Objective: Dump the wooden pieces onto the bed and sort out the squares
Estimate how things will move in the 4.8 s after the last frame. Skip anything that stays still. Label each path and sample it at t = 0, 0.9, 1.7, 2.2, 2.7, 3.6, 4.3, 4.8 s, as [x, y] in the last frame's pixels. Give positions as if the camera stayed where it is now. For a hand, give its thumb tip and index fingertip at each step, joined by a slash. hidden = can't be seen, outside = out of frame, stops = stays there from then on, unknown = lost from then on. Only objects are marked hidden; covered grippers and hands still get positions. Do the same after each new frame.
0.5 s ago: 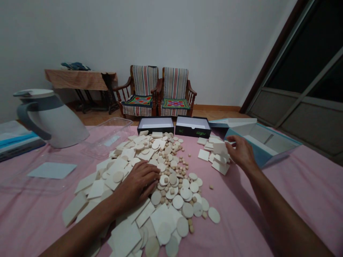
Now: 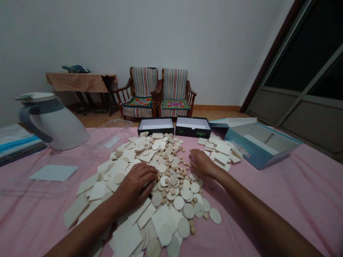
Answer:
pile of mixed wooden pieces: [153, 188] [153, 188] [153, 188] [153, 188] [153, 188] [153, 188] [151, 180] [151, 180]
wooden square tile: hidden [162, 144] [219, 146] [222, 148] stops
left hand: [153, 182]/[159, 180] [153, 181]/[158, 180] [153, 180]/[159, 179] [153, 181]/[159, 180] [153, 181]/[159, 179] [144, 133]/[142, 131] [153, 139]/[151, 137] [154, 138]/[152, 137]
right hand: [193, 163]/[190, 159] [163, 147]/[163, 144] [222, 148]/[221, 148] [194, 178]/[189, 175] [183, 160]/[177, 158] [175, 138]/[172, 136] [160, 140]/[164, 138] [160, 139]/[164, 137]

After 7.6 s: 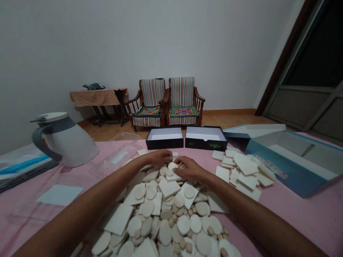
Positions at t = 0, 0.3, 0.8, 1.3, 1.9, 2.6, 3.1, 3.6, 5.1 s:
wooden square tile: hidden hidden hidden hidden hidden hidden [191, 197] [191, 197] [239, 154]
left hand: [174, 161]/[171, 164] [166, 159]/[166, 163] [164, 148]/[164, 144] [163, 156]/[165, 154] [153, 205]/[157, 196] [151, 208]/[154, 202] [151, 209]/[154, 202] stops
right hand: [175, 171]/[174, 166] [171, 183]/[167, 178] [171, 185]/[166, 181] [191, 173]/[185, 170] [180, 195]/[173, 185] [179, 179]/[176, 179] [242, 156]/[239, 149] [222, 208]/[215, 193] [236, 162]/[239, 148]

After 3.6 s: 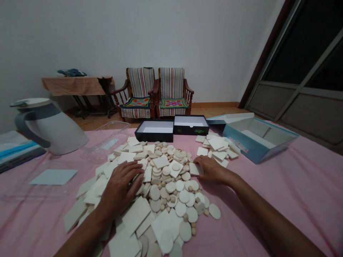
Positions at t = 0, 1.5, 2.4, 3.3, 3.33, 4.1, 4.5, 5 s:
wooden square tile: [175, 168] [213, 135] hidden hidden hidden hidden hidden hidden
wooden square tile: [161, 161] [161, 161] [178, 148] hidden hidden hidden hidden hidden
wooden square tile: [148, 173] [148, 173] [148, 173] [148, 174] [148, 174] [198, 140] hidden hidden
wooden square tile: hidden hidden hidden hidden hidden hidden [153, 147] [192, 138]
left hand: [141, 177]/[144, 173] [141, 179]/[144, 174] [141, 178]/[144, 174] [133, 175]/[136, 171] [134, 175]/[137, 171] stops
right hand: [198, 175]/[194, 166] [210, 141]/[213, 130] [182, 151]/[175, 148] [149, 183]/[145, 170] [149, 182]/[145, 170] [193, 142]/[193, 136] [153, 148]/[151, 146] [196, 136]/[193, 136]

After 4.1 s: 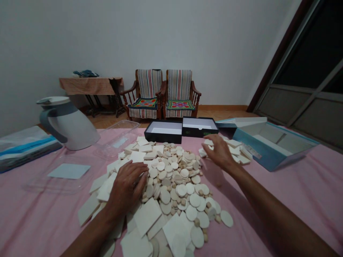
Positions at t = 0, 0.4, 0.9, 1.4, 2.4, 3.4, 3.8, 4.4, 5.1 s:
wooden square tile: hidden [162, 148] [202, 141] hidden hidden hidden hidden hidden hidden
wooden square tile: hidden hidden hidden hidden [186, 142] [219, 147] stops
wooden square tile: hidden hidden hidden hidden [175, 231] [176, 241] [182, 223] [206, 165] hidden
left hand: [146, 175]/[149, 171] [145, 175]/[148, 172] [146, 175]/[149, 172] [143, 174]/[146, 170] [145, 174]/[145, 171] [154, 203]/[159, 190] outside/[184, 254] outside [184, 198]/[186, 192]
right hand: [204, 144]/[204, 139] [162, 148]/[160, 147] [207, 138]/[203, 138] [181, 151]/[177, 149] [192, 138]/[190, 140] [194, 249]/[179, 236] [192, 241]/[178, 219] [210, 175]/[209, 163] [210, 198]/[203, 181]

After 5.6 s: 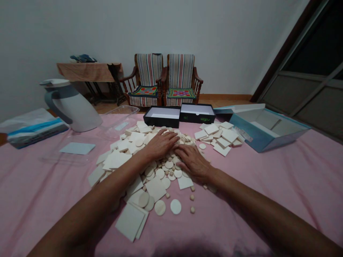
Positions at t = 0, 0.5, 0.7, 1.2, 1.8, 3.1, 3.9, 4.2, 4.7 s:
wooden square tile: hidden hidden hidden hidden hidden [185, 140] [226, 135] [226, 135] hidden
wooden square tile: hidden hidden hidden hidden hidden [165, 165] [164, 167] [163, 167] [214, 128]
left hand: [177, 146]/[179, 140] [157, 212]/[153, 196] [143, 236]/[148, 213] [123, 239]/[144, 208] [161, 177]/[166, 162] [155, 157]/[157, 152] [150, 156]/[154, 153] stops
right hand: [178, 164]/[174, 152] [190, 191]/[188, 185] [190, 188]/[185, 181] [189, 187]/[183, 178] [187, 187]/[182, 175] [192, 147]/[191, 138] [173, 172]/[160, 164] [171, 170]/[162, 161] [213, 130]/[216, 123]

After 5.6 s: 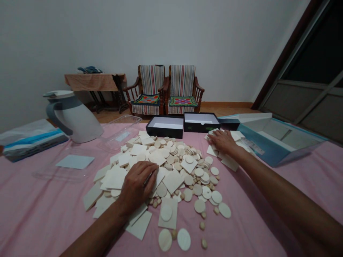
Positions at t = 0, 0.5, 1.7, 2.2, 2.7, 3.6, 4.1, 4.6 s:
wooden square tile: [173, 181] [173, 181] [174, 184] [212, 145] hidden hidden hidden hidden
wooden square tile: hidden hidden hidden [165, 178] [165, 178] [220, 142] [228, 149] hidden
wooden square tile: hidden hidden hidden hidden hidden [156, 164] [158, 167] [202, 145]
left hand: [154, 173]/[158, 169] [155, 173]/[158, 170] [156, 173]/[159, 170] [156, 173]/[160, 170] [154, 174]/[159, 171] [155, 173]/[159, 171] [149, 168]/[151, 165] [150, 168]/[153, 165]
right hand: [210, 140]/[208, 137] [189, 170]/[193, 160] [186, 189]/[173, 174] [214, 152]/[214, 142] [179, 180]/[175, 172] [224, 139]/[223, 137] [166, 172]/[155, 161] [202, 151]/[202, 141]

